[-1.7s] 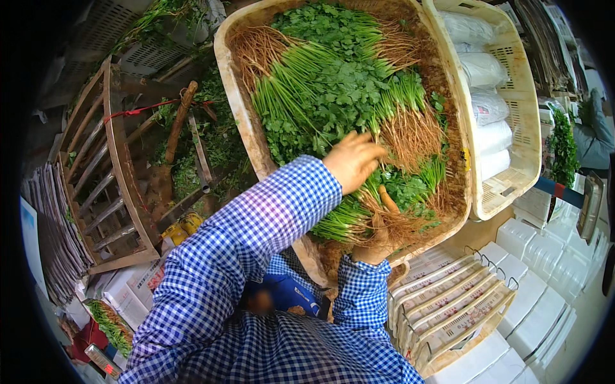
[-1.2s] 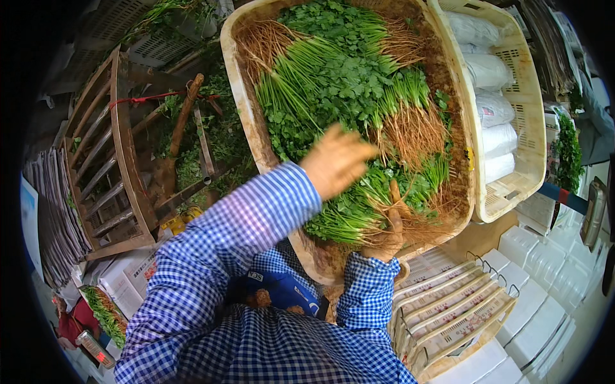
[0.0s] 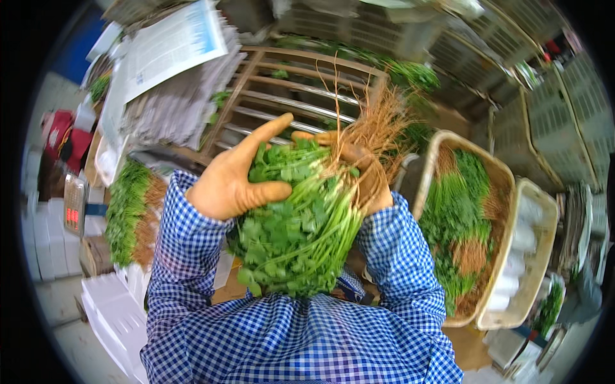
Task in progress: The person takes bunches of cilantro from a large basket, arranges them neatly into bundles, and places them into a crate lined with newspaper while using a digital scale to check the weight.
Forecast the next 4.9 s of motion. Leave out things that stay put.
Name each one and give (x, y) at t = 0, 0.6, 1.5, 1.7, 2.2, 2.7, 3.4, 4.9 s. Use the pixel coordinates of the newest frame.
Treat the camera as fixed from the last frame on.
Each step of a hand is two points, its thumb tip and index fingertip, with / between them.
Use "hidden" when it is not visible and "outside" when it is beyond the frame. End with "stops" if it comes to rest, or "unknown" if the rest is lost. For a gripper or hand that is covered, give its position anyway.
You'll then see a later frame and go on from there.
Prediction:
bunch of cilantro with roots: (312, 204) (295, 158) (301, 161) (304, 162) (297, 163) (306, 166) stops
left hand: (294, 198)/(284, 119) (268, 148)/(249, 120) (269, 120)/(261, 110) (289, 141)/(292, 125) (286, 130)/(294, 128) (294, 148)/(292, 128) (278, 128)/(277, 115) (242, 133)/(242, 138)
right hand: (358, 139)/(313, 133) (374, 121)/(385, 111) (351, 151)/(363, 149) (325, 137)/(348, 134) (306, 125)/(306, 121) (356, 134)/(363, 135) (311, 119)/(310, 120) (321, 129)/(323, 125)

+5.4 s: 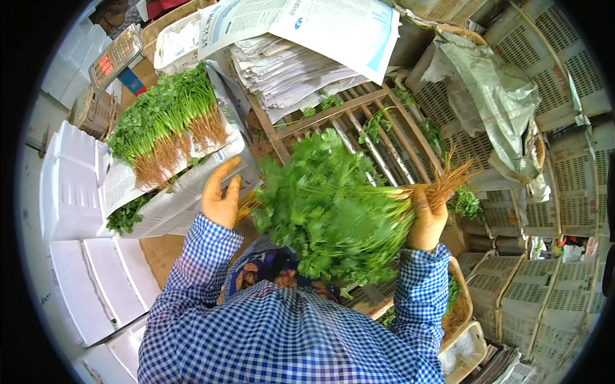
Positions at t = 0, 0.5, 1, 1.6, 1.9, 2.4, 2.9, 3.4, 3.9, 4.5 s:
bunch of cilantro with roots: (351, 206) (361, 216) (356, 219) (355, 216) (374, 214) (92, 127) (141, 168) (155, 163) (153, 158) (141, 165)
left hand: (239, 176)/(236, 159) (360, 194)/(362, 186) (359, 191)/(355, 186) (360, 249)/(361, 195) (303, 259)/(312, 208) (121, 180)/(139, 168) (129, 168)/(135, 178) (134, 177)/(138, 171) (140, 160)/(140, 156) (124, 166)/(122, 169)
right hand: (421, 192)/(419, 186) (393, 188)/(396, 180) (373, 193)/(376, 177) (391, 188)/(398, 175) (429, 196)/(423, 189) (104, 72)/(114, 67) (157, 169)/(160, 166) (142, 148)/(146, 139) (140, 131)/(148, 118) (140, 112)/(141, 97)

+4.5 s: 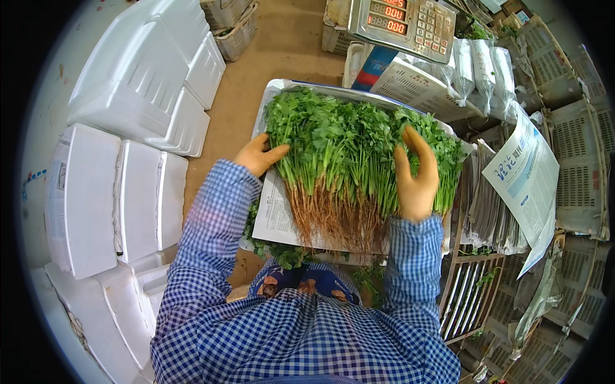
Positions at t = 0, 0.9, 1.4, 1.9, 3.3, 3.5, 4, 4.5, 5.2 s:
bunch of cilantro with roots: (309, 165) (321, 153) (321, 153) (321, 153) hidden hidden hidden hidden hidden
newspaper sheet with blue print: (527, 180) (527, 180) (527, 180) (527, 180) (387, 175) (403, 191) (379, 175) (387, 178) (427, 222)
left hand: (285, 148)/(264, 135) (379, 186)/(394, 158) (366, 169)/(362, 152) (371, 202)/(386, 167) (270, 174)/(261, 175) (217, 149)/(208, 130) (374, 191)/(392, 164) (348, 161)/(373, 143) (439, 280)/(458, 279)
right hand: (396, 148)/(409, 129) (356, 199)/(364, 183) (379, 205)/(404, 188) (497, 223)/(514, 206) (376, 259)/(382, 236) (426, 255)/(442, 230) (409, 183)/(431, 165) (405, 180)/(424, 164) (383, 369)/(389, 368)

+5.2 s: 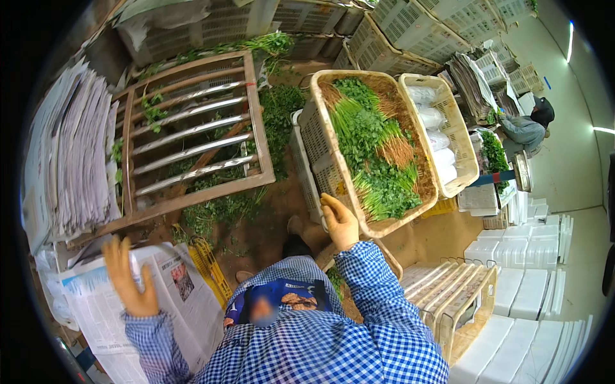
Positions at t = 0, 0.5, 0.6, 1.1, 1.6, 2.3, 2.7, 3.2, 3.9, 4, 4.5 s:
large bunch of cilantro with roots: (348, 115) (348, 115) (338, 119) (331, 126) (337, 127) (338, 126) (346, 127) (368, 134) (348, 121) (330, 114) (204, 137)
left hand: (139, 264)/(124, 240) (251, 123)/(247, 100) (252, 124)/(248, 101) (252, 127)/(249, 105) (252, 126)/(249, 106) (255, 125)/(251, 105) (254, 126)/(250, 107) (254, 126)/(249, 107) (279, 86)/(295, 92) (265, 68)/(305, 78) (187, 102)/(164, 115)
right hand: (325, 208)/(325, 195) (343, 116)/(350, 107) (334, 107)/(344, 96) (316, 108)/(319, 100) (325, 109)/(321, 109) (320, 106)/(317, 103) (337, 127)/(334, 120) (377, 138)/(377, 134) (409, 113)/(406, 107) (380, 100)/(376, 94) (197, 63)/(200, 72)

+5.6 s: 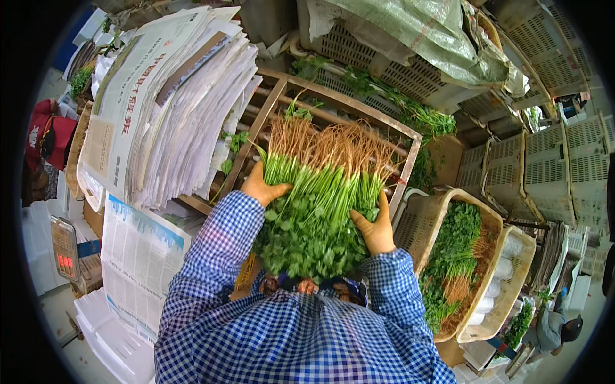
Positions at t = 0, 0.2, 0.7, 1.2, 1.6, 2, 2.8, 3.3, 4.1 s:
left hand: (288, 185)/(258, 156) (285, 184)/(256, 158) (293, 201)/(276, 153) (356, 246)/(365, 197) (349, 242)/(357, 211) (353, 240)/(361, 204) (360, 200)/(365, 183) (351, 188)/(346, 159) (308, 184)/(276, 155)
right hand: (353, 212)/(384, 191) (366, 211)/(388, 187) (322, 200)/(336, 166) (390, 191)/(393, 180) (396, 183)/(398, 172) (371, 174)/(375, 162) (439, 208)/(439, 204) (409, 185)/(410, 176) (358, 158)/(370, 143)

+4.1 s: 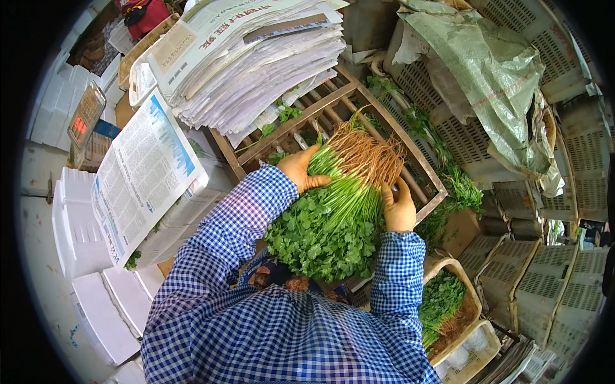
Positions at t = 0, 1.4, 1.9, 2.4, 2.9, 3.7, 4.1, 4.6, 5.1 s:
large bunch of cilantro with roots: (338, 200) (331, 199) (326, 211) (325, 207) (315, 208) (300, 202) (313, 205) (322, 208) (309, 204)
left hand: (330, 182)/(315, 145) (337, 186)/(324, 150) (326, 189)/(303, 160) (320, 193)/(304, 167) (325, 198)/(309, 172) (312, 178)/(304, 175) (315, 189)/(302, 178) (309, 185)/(298, 174) (305, 181)/(303, 175)
right hand: (385, 184)/(401, 177) (358, 203)/(381, 195) (352, 205)/(381, 189) (351, 208)/(378, 186) (321, 178)/(325, 163) (323, 186)/(321, 184) (295, 253)/(301, 251) (357, 181)/(363, 166) (332, 165)/(338, 164)

